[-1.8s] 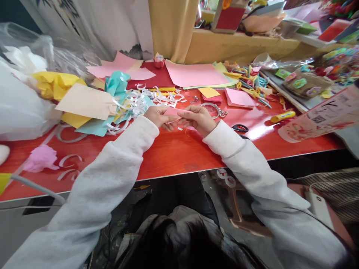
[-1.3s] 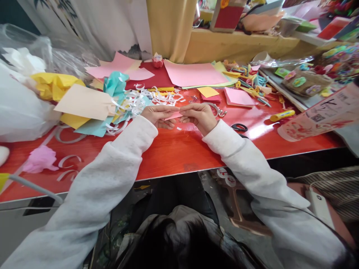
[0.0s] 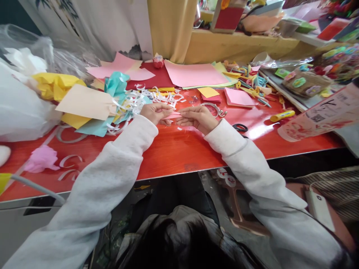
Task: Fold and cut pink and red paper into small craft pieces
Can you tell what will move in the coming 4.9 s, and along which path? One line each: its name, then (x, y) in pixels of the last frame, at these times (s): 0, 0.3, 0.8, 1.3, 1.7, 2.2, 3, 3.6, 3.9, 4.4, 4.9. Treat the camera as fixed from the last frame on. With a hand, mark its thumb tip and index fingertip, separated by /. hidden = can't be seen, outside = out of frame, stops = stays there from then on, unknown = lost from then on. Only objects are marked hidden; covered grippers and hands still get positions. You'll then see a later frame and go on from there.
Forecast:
small folded pink paper: (174, 115) (175, 120) (174, 113) (172, 111) (168, 109) (174, 117) (173, 119) (171, 120) (173, 121) (173, 126) (174, 129)
left hand: (173, 111)/(174, 110) (175, 115)/(177, 114) (175, 116)/(173, 100) (178, 120)/(172, 100) (174, 115)/(168, 110) (174, 116)/(175, 111) (179, 116)/(180, 109) (178, 117)/(180, 114) (180, 111)/(183, 114) (179, 118)/(185, 120) (182, 122)/(186, 123)
right hand: (181, 114)/(178, 113) (177, 123)/(173, 127) (179, 117)/(173, 126) (178, 119)/(173, 125) (177, 119)/(172, 126) (177, 116)/(177, 118) (183, 111)/(186, 113) (180, 110)/(183, 120) (182, 110)/(187, 121) (182, 107)/(186, 119) (181, 113)/(182, 116)

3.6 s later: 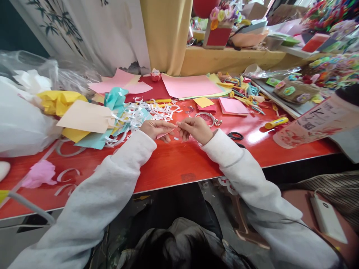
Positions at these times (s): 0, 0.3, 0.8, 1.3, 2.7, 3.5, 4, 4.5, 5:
small folded pink paper: (168, 132) (169, 133) (170, 137) (171, 140) (175, 131) (176, 132) (177, 133) (176, 135) (178, 137)
left hand: (174, 128)/(176, 126) (175, 123)/(179, 125) (175, 129)/(181, 131) (178, 133)/(182, 134) (175, 126)/(183, 129) (179, 134)/(183, 132) (181, 138)/(182, 137) (174, 124)/(172, 125) (173, 125)/(169, 122)
right hand: (175, 123)/(179, 131) (178, 122)/(182, 132) (178, 120)/(182, 130) (177, 125)/(178, 128) (177, 128)/(176, 127) (176, 123)/(178, 129) (174, 126)/(178, 130) (171, 131)/(171, 136) (172, 131)/(168, 137)

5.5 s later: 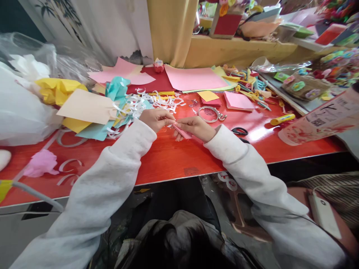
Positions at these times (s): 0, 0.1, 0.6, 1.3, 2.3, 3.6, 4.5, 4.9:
small folded pink paper: (181, 131) (182, 131) (183, 133) (184, 133) (177, 130) (178, 135) (181, 115) (184, 117)
left hand: (175, 122)/(174, 121) (175, 122)/(174, 123) (174, 121)/(176, 121) (175, 123)/(177, 120) (176, 126)/(176, 122) (177, 128)/(173, 128) (177, 123)/(173, 124) (184, 124)/(176, 126)
right hand: (175, 125)/(173, 130) (174, 126)/(173, 132) (174, 132)/(174, 135) (176, 129)/(174, 133) (175, 127)/(170, 129) (173, 136)/(172, 138) (183, 113)/(185, 107) (180, 115)/(187, 123)

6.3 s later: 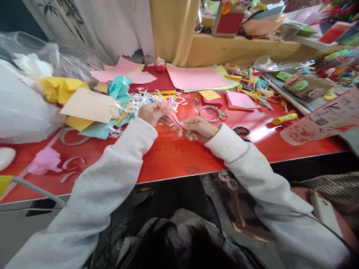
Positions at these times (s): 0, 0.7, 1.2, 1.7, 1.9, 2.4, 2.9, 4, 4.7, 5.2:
small folded pink paper: (170, 114) (167, 111) (166, 111) (167, 111) (167, 110) (168, 113) (168, 112) (268, 41) (218, 56) (193, 79)
thin white tape roll: (210, 114) (210, 114) (210, 114) (210, 114) (210, 114) (210, 114) (210, 114) (210, 114) (215, 118) (208, 127)
left hand: (171, 107)/(170, 110) (169, 107)/(168, 110) (168, 106)/(166, 110) (169, 107)/(167, 111) (168, 105)/(167, 109) (170, 107)/(168, 110) (169, 107)/(168, 110) (203, 121)/(205, 117) (214, 118)/(216, 109) (218, 101)/(218, 114)
right hand: (179, 125)/(174, 130) (174, 124)/(173, 130) (176, 129)/(179, 135) (178, 127)/(181, 130) (179, 126)/(181, 131) (174, 130)/(173, 134) (174, 130)/(177, 135) (248, 66)/(245, 69) (211, 80)/(206, 90) (195, 100)/(192, 110)

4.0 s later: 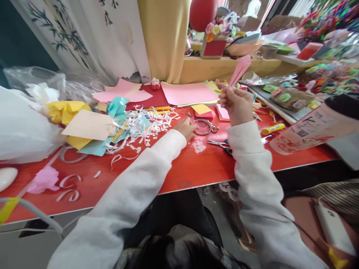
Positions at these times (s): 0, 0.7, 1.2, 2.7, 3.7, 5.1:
small folded pink paper: (240, 70) (199, 83) (180, 102) (181, 112) (189, 102) (181, 120)
thin white tape roll: (202, 127) (202, 135) (195, 143) (150, 134) hidden (169, 129)
left hand: (194, 135)/(197, 130) (200, 135)/(202, 127) (199, 122)/(204, 131) (168, 110)/(161, 114) unknown
right hand: (228, 88)/(225, 91) (195, 103)/(192, 109) (182, 120)/(182, 127) (191, 113)/(191, 113) (196, 107)/(196, 112) (184, 119)/(180, 123)

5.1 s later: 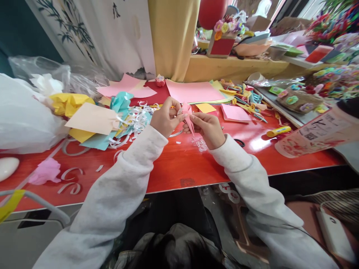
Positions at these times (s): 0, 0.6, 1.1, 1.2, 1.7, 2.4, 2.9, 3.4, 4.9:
small folded pink paper: (188, 117) (187, 118) (189, 116) (195, 110) (195, 106) (189, 111) (188, 112) (187, 113) (184, 117)
thin white tape roll: (174, 126) (176, 126) (176, 123) (165, 111) (188, 134) (185, 140) (186, 141) (186, 142) (191, 145)
left hand: (186, 116)/(177, 112) (186, 117)/(177, 105) (182, 110)/(175, 103) (179, 105)/(173, 101) (190, 113)/(189, 107) (189, 113)/(185, 107) (189, 112)/(185, 109) (187, 112)/(184, 112) (186, 108)/(184, 118)
right hand: (191, 115)/(187, 120) (189, 117)/(187, 121) (188, 119)/(189, 124) (192, 114)/(193, 119) (193, 114)/(192, 116) (188, 119)/(186, 121) (188, 119)/(186, 120) (188, 120)/(185, 121) (184, 125)/(184, 127)

